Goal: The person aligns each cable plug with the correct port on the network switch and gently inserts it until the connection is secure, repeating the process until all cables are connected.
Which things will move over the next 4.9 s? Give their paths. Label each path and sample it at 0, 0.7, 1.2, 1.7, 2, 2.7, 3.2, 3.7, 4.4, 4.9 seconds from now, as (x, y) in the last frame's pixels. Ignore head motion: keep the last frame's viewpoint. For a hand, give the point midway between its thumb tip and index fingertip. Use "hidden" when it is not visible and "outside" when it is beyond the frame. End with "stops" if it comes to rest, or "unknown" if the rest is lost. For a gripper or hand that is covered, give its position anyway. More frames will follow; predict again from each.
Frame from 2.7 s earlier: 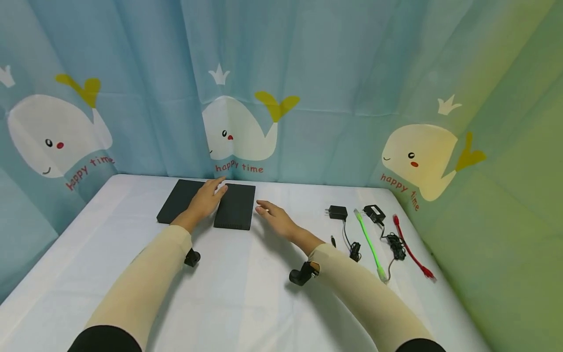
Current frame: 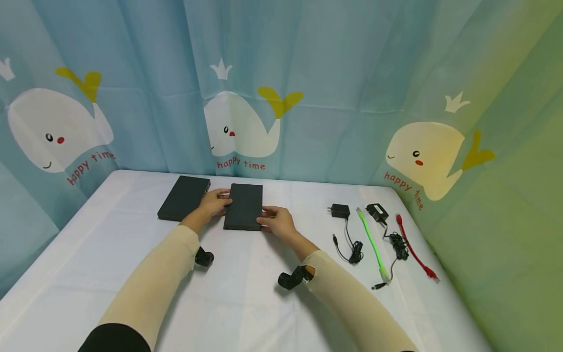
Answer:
black network switch: (244, 206) (253, 211) (259, 216) (263, 220) stops
left hand: (241, 195) (249, 199) (255, 204) (258, 208) (259, 206) (263, 195) (263, 196) (262, 196) (259, 199) (252, 203)
right hand: (270, 214) (279, 219) (286, 226) (290, 231) (291, 232) (290, 234) (290, 234) (291, 234) (296, 232) (298, 225)

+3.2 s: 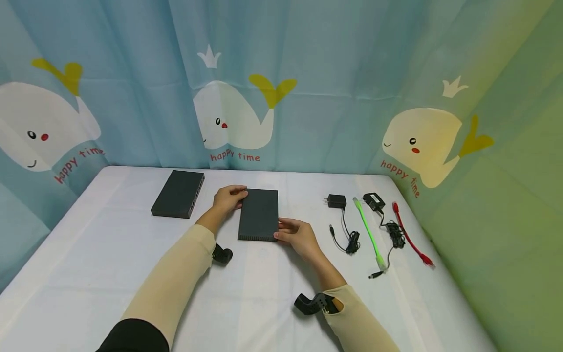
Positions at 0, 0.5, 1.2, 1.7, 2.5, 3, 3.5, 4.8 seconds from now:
left hand: (258, 190) (258, 190) (255, 193) (248, 196) (245, 199) (244, 198) (251, 189) (245, 197)
right hand: (287, 227) (287, 227) (292, 225) (295, 218) (299, 221) (292, 222) (293, 223) (296, 208)

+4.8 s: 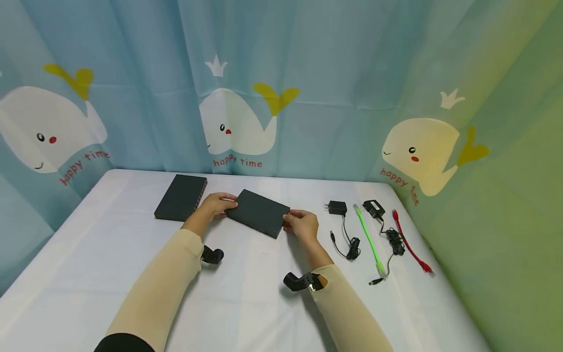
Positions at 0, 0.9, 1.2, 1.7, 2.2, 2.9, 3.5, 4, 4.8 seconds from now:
right hand: (297, 213) (294, 215) (294, 215) (295, 209) (297, 205) (306, 207) (343, 222) (348, 234) (344, 240)

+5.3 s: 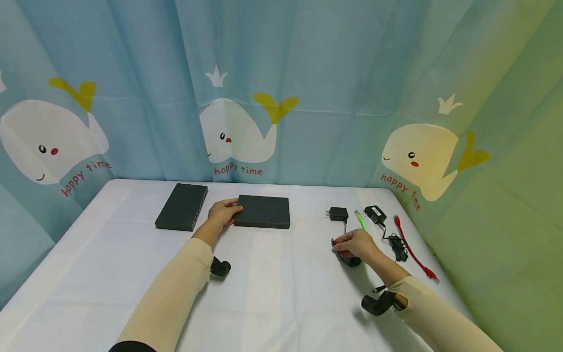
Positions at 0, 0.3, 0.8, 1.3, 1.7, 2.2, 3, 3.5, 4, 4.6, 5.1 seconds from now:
black power adapter with thin bundled cord: (339, 213) (338, 214) (338, 214) (339, 216) (339, 216) (339, 218) (337, 221) stops
right hand: (346, 247) (345, 246) (336, 246) (324, 243) (318, 240) (311, 239) (297, 236) (291, 234) (290, 234) (293, 232) (296, 229)

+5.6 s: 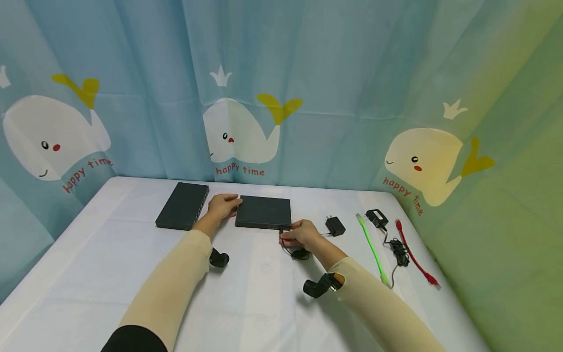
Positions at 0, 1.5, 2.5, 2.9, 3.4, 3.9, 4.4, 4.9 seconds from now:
right hand: (297, 231) (297, 230) (299, 228) (319, 216) (348, 213) (352, 224) stops

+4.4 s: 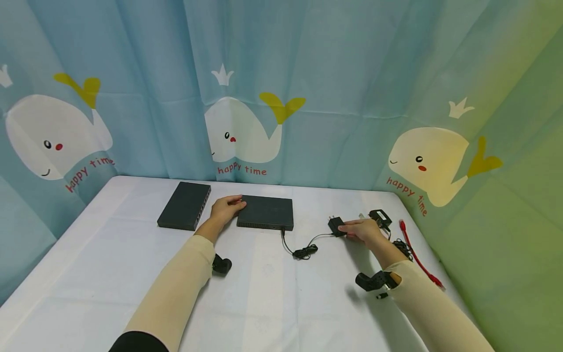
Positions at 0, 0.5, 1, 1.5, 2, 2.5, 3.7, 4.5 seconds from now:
black power adapter with thin bundled cord: (337, 226) (335, 226) (333, 225) (331, 223) (330, 223) (324, 218) (300, 207) (287, 212)
right hand: (352, 227) (350, 226) (348, 225) (347, 224) (346, 223) (341, 217) (318, 206) (307, 209)

